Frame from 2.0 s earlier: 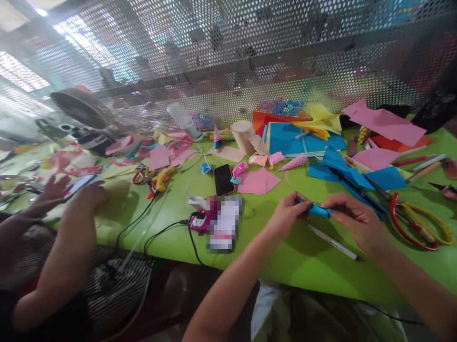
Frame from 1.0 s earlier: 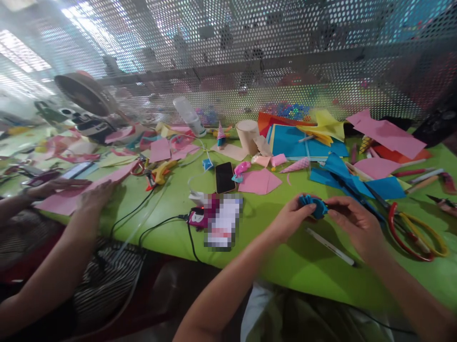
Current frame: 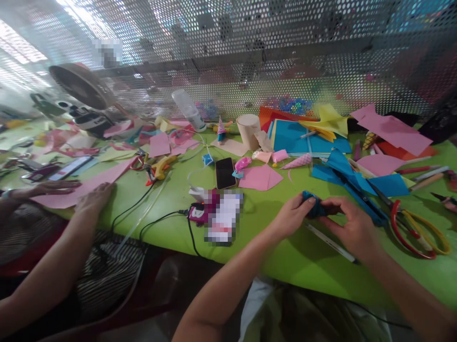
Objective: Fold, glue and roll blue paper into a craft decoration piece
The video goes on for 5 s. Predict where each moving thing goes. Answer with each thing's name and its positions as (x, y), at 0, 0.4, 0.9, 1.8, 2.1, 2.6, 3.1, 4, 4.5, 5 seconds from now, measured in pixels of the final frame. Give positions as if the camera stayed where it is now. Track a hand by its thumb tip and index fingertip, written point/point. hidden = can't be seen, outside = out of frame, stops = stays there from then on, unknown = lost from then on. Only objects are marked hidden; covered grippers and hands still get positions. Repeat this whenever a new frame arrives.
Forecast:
left hand: (319, 197)/(317, 205) (326, 208)/(315, 202) (324, 204)/(320, 205) (318, 205)/(318, 206) (318, 206)/(317, 206) (321, 206)/(313, 205) (323, 204)/(312, 204) (324, 209)/(320, 210) (323, 203)/(312, 203) (323, 206)/(312, 204)
right hand: (319, 214)/(320, 206) (317, 214)/(322, 205) (322, 213)/(321, 210) (323, 214)/(321, 211) (324, 215)/(321, 211) (322, 216)/(318, 210) (323, 217)/(319, 210) (326, 212)/(323, 205) (328, 212)/(320, 206) (326, 217)/(321, 210)

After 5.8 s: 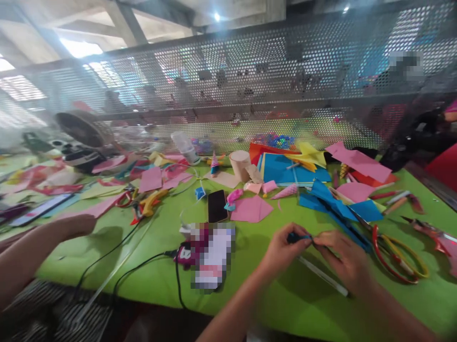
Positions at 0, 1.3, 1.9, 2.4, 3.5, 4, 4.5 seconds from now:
small folded blue paper: (300, 237) (295, 232) (288, 230) hidden (291, 233) stops
long blue paper scrap: (323, 196) (323, 196) (313, 184) (303, 204) (291, 209) (303, 199) (298, 203)
left hand: (317, 241)/(304, 241) (294, 237)/(297, 233) (299, 224)/(296, 210) (312, 214)/(312, 212) (308, 219)/(306, 218) (292, 222)/(289, 212) (298, 218)/(298, 215)
right hand: (319, 244)/(313, 244) (327, 218)/(322, 213) (318, 193)/(319, 194) (303, 215)/(309, 214) (305, 220)/(301, 219) (314, 207)/(318, 203) (308, 213)/(313, 211)

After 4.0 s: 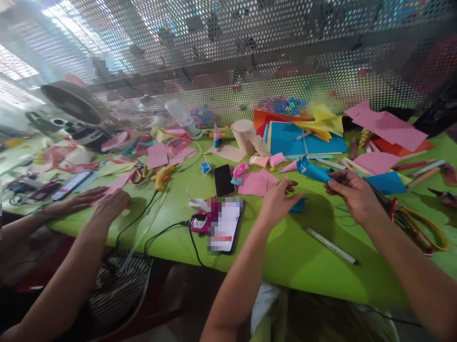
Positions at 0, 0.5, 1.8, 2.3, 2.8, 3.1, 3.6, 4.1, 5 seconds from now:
small folded blue paper: (298, 205) (298, 205) (301, 192) (303, 191) (305, 190) (303, 192) (304, 196) (305, 195) (301, 197)
left hand: (300, 196)/(297, 186) (307, 192)/(307, 189) (301, 191)/(295, 188) (305, 191)/(299, 186) (302, 191)/(298, 182) (304, 193)/(301, 182) (301, 194)/(305, 187) (308, 195)/(307, 192) (312, 194)/(303, 196)
right hand: (327, 180)/(331, 176) (319, 187)/(324, 184) (321, 184)/(324, 183) (321, 189)/(321, 188) (316, 193)/(315, 189) (312, 198)/(311, 191) (327, 181)/(322, 181) (315, 195)/(314, 192) (312, 199)/(307, 199)

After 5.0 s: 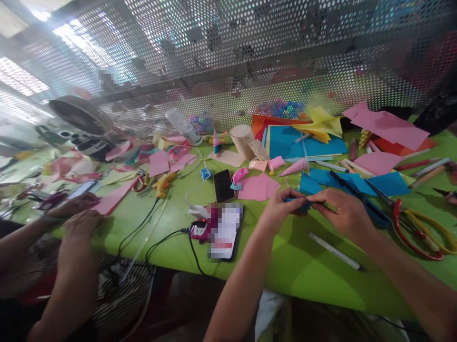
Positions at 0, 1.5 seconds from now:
right hand: (312, 203)/(307, 203) (311, 203)/(309, 194)

